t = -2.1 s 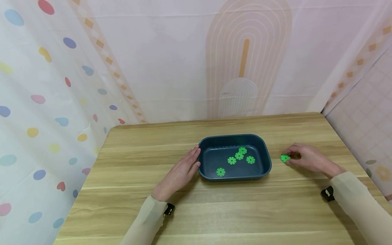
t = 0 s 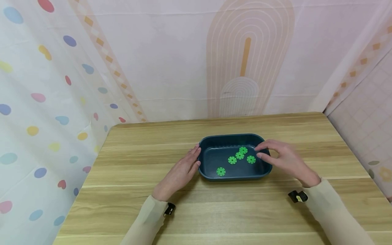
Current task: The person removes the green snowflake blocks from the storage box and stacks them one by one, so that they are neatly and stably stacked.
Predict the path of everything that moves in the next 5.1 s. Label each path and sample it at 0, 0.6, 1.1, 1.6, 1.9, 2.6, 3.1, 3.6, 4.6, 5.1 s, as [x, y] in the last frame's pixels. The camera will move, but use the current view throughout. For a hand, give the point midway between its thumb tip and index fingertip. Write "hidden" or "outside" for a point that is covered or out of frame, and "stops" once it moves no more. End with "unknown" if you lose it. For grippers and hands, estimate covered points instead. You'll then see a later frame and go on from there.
green snowflake block: [221, 171] [221, 171] [221, 171] [221, 171] [221, 171] [221, 172] [221, 172] [221, 170] [223, 163] [229, 160]
right hand: [247, 153] [227, 158] [215, 165] [210, 169] [210, 171] [211, 171] [211, 172] [210, 170] [213, 163] [219, 160]

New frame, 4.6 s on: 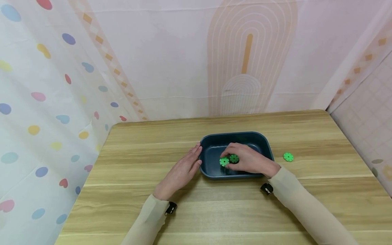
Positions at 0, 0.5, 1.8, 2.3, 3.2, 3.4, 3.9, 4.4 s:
green snowflake block: [224, 162] [230, 159] [264, 149] [276, 148] [290, 153] [290, 155] stops
right hand: [214, 162] [221, 159] [254, 150] [265, 149] [280, 154] stops

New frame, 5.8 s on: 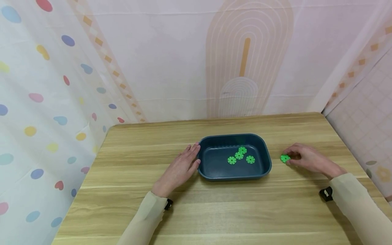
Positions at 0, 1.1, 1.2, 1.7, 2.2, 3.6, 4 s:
right hand: [274, 158] [264, 148] [261, 148] [245, 151] [233, 154] [221, 159] unknown

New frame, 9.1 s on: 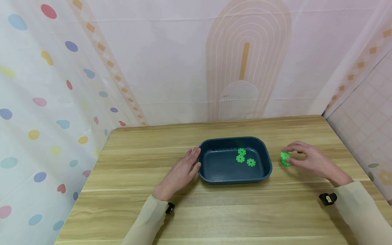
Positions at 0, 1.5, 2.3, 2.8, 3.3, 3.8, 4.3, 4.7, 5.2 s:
right hand: [273, 156] [274, 160] [274, 161] [274, 159] [269, 150] [258, 148] [240, 151] [230, 155] unknown

